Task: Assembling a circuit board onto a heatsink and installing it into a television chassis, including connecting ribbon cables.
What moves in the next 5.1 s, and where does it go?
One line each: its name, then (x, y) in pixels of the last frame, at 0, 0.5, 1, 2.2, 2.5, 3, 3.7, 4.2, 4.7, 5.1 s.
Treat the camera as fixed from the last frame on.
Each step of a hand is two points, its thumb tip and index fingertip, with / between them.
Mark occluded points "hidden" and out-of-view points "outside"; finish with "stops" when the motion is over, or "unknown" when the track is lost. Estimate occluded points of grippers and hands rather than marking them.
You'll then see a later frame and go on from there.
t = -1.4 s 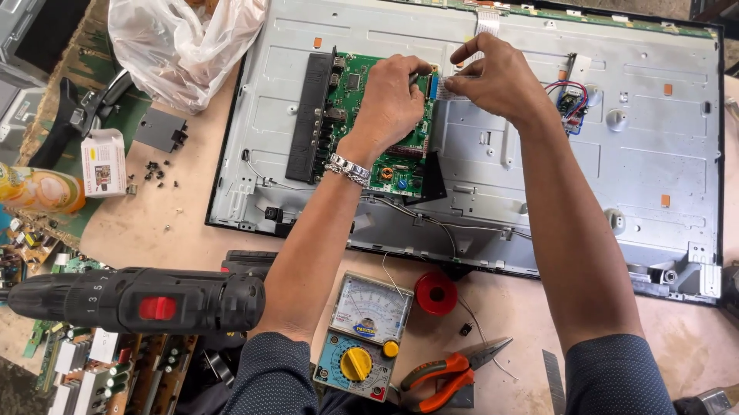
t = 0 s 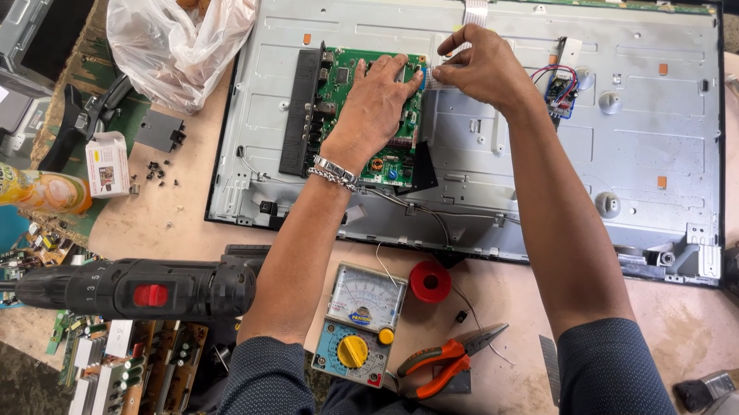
white flat ribbon cable: (471, 35) (470, 65) stops
left hand: (386, 102)/(419, 75) (420, 108)/(454, 69) (445, 119)/(453, 77) (447, 123)/(458, 80) (446, 124)/(456, 79) (445, 124)/(455, 80) (445, 123)/(454, 79) (421, 99)/(431, 50) (447, 126)/(451, 81) (451, 126)/(450, 81)
right hand: (435, 71)/(443, 57) (548, 66)/(548, 45) (495, 87)/(486, 66) (491, 90)/(478, 64) (475, 71)/(472, 73) (473, 72)/(470, 76) (475, 73)/(472, 67) (476, 86)/(478, 59) (489, 84)/(476, 67) (491, 92)/(476, 65)

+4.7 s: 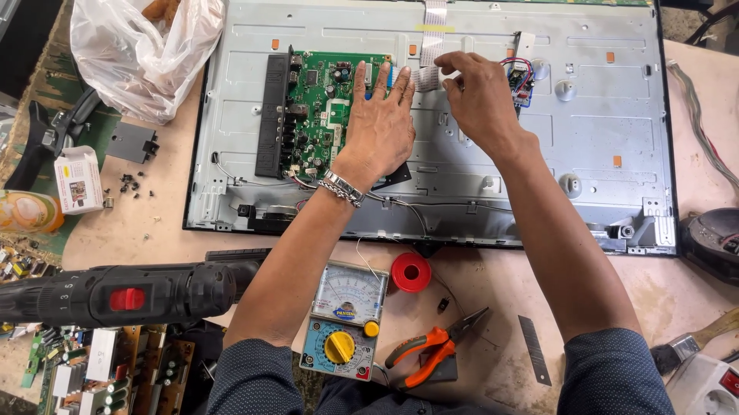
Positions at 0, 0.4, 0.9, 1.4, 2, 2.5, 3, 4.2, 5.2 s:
left hand: (414, 122)/(415, 79) (419, 122)/(415, 79) (421, 111)/(413, 71) (385, 86)/(399, 51) (400, 122)/(420, 78) stops
right hand: (450, 79)/(437, 64) (453, 87)/(437, 62) (444, 89)/(437, 64) (429, 76)/(429, 57) (460, 81)/(440, 66) (467, 101)/(434, 70) (470, 105)/(430, 72) (455, 92)/(423, 70) (465, 90)/(448, 54)

